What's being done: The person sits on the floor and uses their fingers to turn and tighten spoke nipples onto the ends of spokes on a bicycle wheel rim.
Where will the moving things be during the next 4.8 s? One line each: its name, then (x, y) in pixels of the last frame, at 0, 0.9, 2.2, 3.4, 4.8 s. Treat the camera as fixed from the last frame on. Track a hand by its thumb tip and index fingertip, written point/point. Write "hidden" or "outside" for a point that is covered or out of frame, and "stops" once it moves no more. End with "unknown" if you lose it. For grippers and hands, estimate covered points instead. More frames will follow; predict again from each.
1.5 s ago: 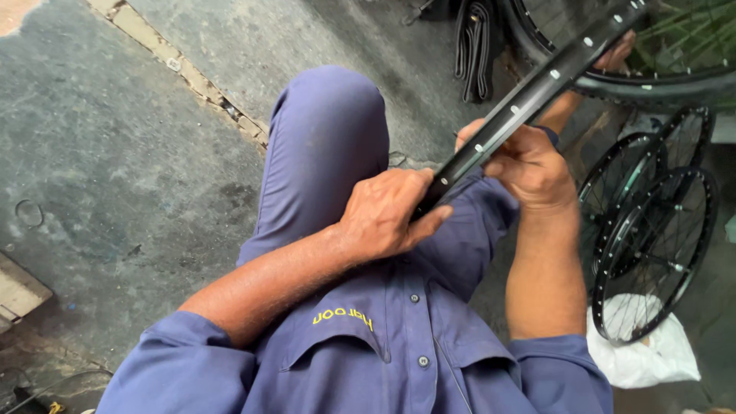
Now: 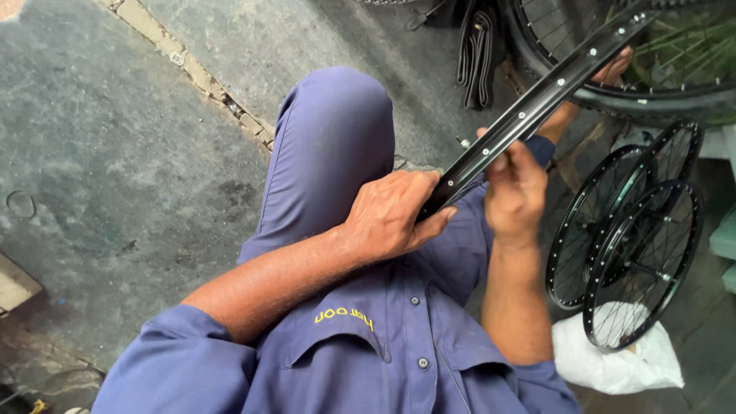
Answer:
black spoked bicycle wheel: (521, 117) (520, 117) (546, 131) (523, 119) (527, 129)
left hand: (450, 216)/(438, 178) (452, 214)/(436, 181) (461, 218)/(480, 141) (429, 214)/(466, 133) (431, 223)/(477, 145)
right hand: (494, 158)/(491, 135) (479, 173)/(480, 133) (501, 155)/(503, 139) (469, 148)/(465, 120) (494, 180)/(478, 145)

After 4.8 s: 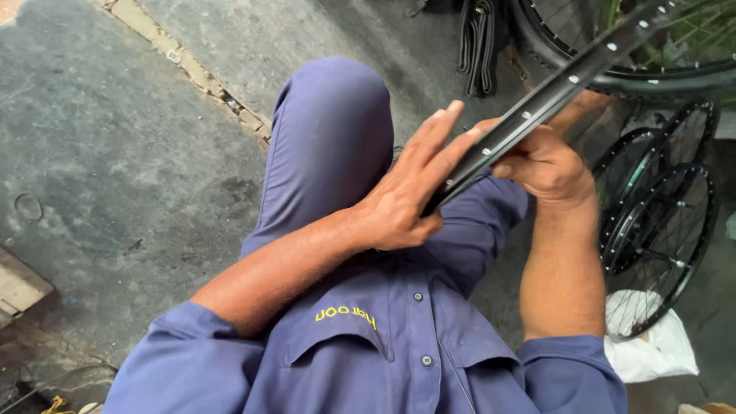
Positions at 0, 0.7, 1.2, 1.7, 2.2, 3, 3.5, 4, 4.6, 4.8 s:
small round metal spoke wrench: hidden hidden (494, 165) (498, 159) hidden hidden (491, 162) (505, 163) (519, 150) (504, 148)
left hand: (432, 214)/(477, 133) (429, 206)/(471, 128) (428, 208)/(469, 128) (431, 209)/(468, 127) (432, 210)/(468, 130) (434, 209)/(469, 125) (431, 209)/(467, 123) (431, 209)/(467, 128) stops
right hand: (496, 169)/(479, 134) (465, 133)/(476, 119) (475, 137)/(496, 143) (480, 168)/(487, 123) (481, 153)/(489, 127) (480, 161)/(484, 119) (470, 175)/(477, 126) (477, 151)/(500, 142) (500, 165)/(519, 155) (479, 159)/(510, 150)

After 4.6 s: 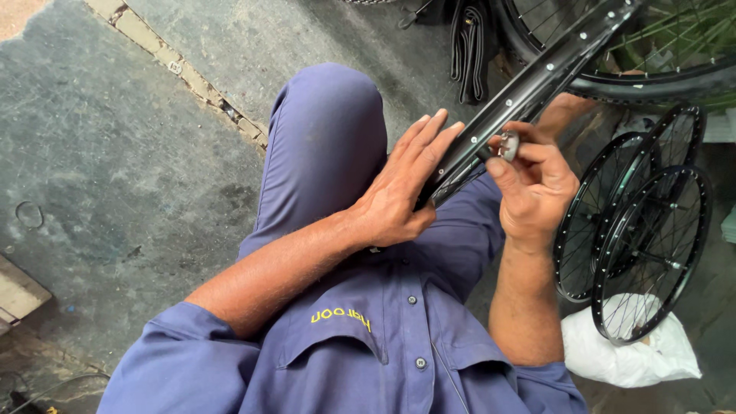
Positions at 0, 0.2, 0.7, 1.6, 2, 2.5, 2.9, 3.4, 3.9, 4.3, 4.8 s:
black spoked bicycle wheel: (517, 110) (515, 112) (511, 105) (513, 104) (514, 107) (512, 109) (517, 127) (512, 109) (507, 115) (509, 112) (510, 122)
small round metal spoke wrench: (508, 146) (494, 145) hidden hidden hidden hidden (513, 147) (478, 162) (479, 165) (494, 163) (485, 166)
left hand: (422, 206)/(456, 126) (421, 205)/(452, 124) (424, 204)/(455, 123) (421, 203)/(453, 122) (423, 206)/(458, 129) (433, 203)/(468, 118) (469, 166)/(498, 72) (463, 210)/(449, 109) (460, 221)/(454, 132) (461, 225)/(438, 110) (458, 237)/(436, 121)
right hand: (490, 160)/(509, 151) (471, 156)/(500, 146) (485, 133)/(474, 117) (484, 146)/(489, 129) (470, 134)/(480, 122) (490, 148)/(494, 133) (507, 153)/(520, 141) (455, 170)/(471, 143) (466, 161)/(475, 149) (457, 162)/(465, 141) (475, 160)/(465, 138)

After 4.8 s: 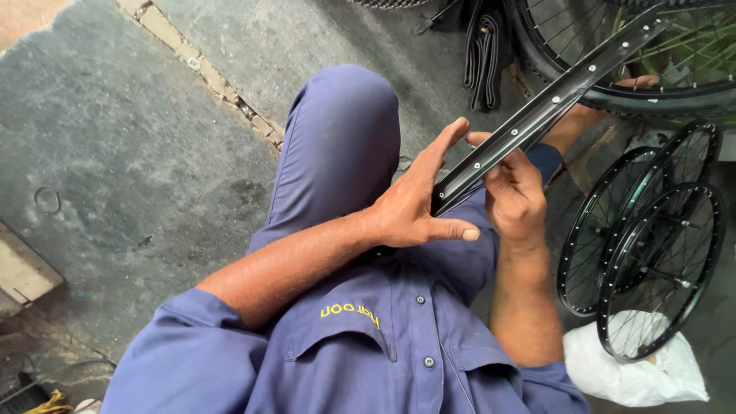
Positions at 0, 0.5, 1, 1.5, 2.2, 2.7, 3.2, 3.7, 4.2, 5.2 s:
small round metal spoke wrench: (500, 170) (491, 173) (490, 182) hidden hidden (494, 172) (496, 177) stops
right hand: (491, 164)/(482, 142) (468, 165)/(482, 162) (457, 149)/(493, 163) (466, 181)/(476, 145) (474, 177)/(478, 146) (470, 165)/(488, 155) (458, 154)/(491, 143) (485, 163)/(479, 143) (470, 156)/(496, 153) (473, 166)/(489, 158)

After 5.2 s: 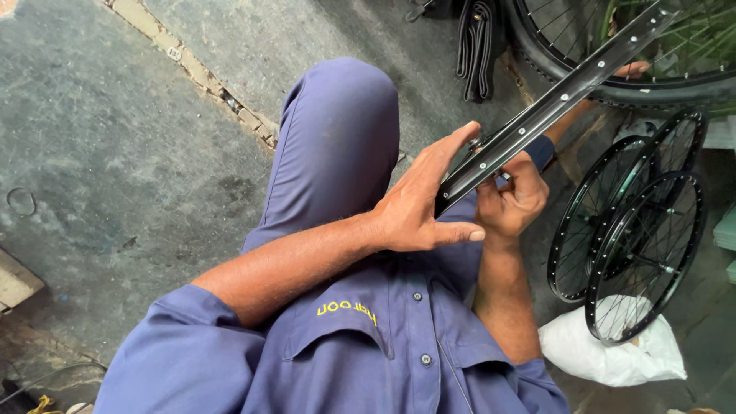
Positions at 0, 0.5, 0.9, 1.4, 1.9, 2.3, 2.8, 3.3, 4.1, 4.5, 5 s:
black spoked bicycle wheel: (538, 120) (523, 139) (518, 131) (517, 118) (533, 120) (509, 153) (545, 133) (561, 118) (526, 109) stops
small round metal spoke wrench: (504, 176) (500, 174) (497, 172) (494, 170) (495, 164) (496, 159) (497, 153) (501, 168) (499, 149) (497, 154) (495, 160)
left hand: (477, 241)/(465, 126) (454, 226)/(485, 143) (440, 224)/(458, 130) (437, 216)/(449, 118) (439, 216)/(463, 118) (485, 188)/(511, 106) (471, 220)/(486, 129) (476, 225)/(474, 114) (471, 222)/(461, 105) (470, 215)/(453, 99) (464, 220)/(451, 107)
right hand: (475, 166)/(491, 158) (489, 177)/(491, 161) (477, 184)/(475, 150) (444, 149)/(487, 146) (477, 178)/(490, 161) (465, 180)/(466, 168) (501, 150)/(501, 135) (485, 124)/(501, 143) (472, 143)/(469, 116) (484, 157)/(482, 123) (496, 154)/(504, 130)

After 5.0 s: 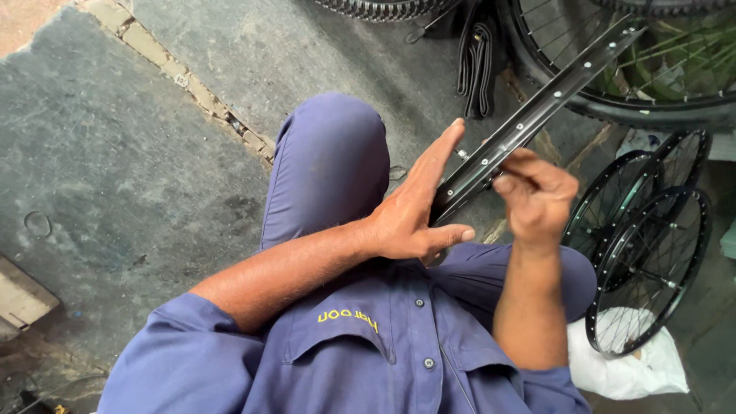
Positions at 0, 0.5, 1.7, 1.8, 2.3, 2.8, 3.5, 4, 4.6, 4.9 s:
black spoked bicycle wheel: (522, 129) (519, 127) (529, 131) (528, 131) (512, 142) (513, 133) (529, 136) (520, 142) (508, 128) (509, 124)
left hand: (466, 237)/(448, 127) (468, 239)/(458, 130) (468, 234)/(464, 133) (471, 235)/(466, 133) (510, 173)/(535, 84) (441, 227)/(460, 150) (447, 232)/(450, 145) (444, 225)/(445, 141) (447, 223)/(443, 137) (442, 220)/(443, 134)
right hand: (495, 172)/(502, 149) (479, 159)/(500, 144) (493, 195)/(477, 142) (476, 186)/(482, 145) (465, 186)/(477, 174) (488, 169)/(489, 159) (463, 165)/(485, 166) (450, 183)/(464, 156) (480, 166)/(469, 144) (448, 148)/(482, 159)

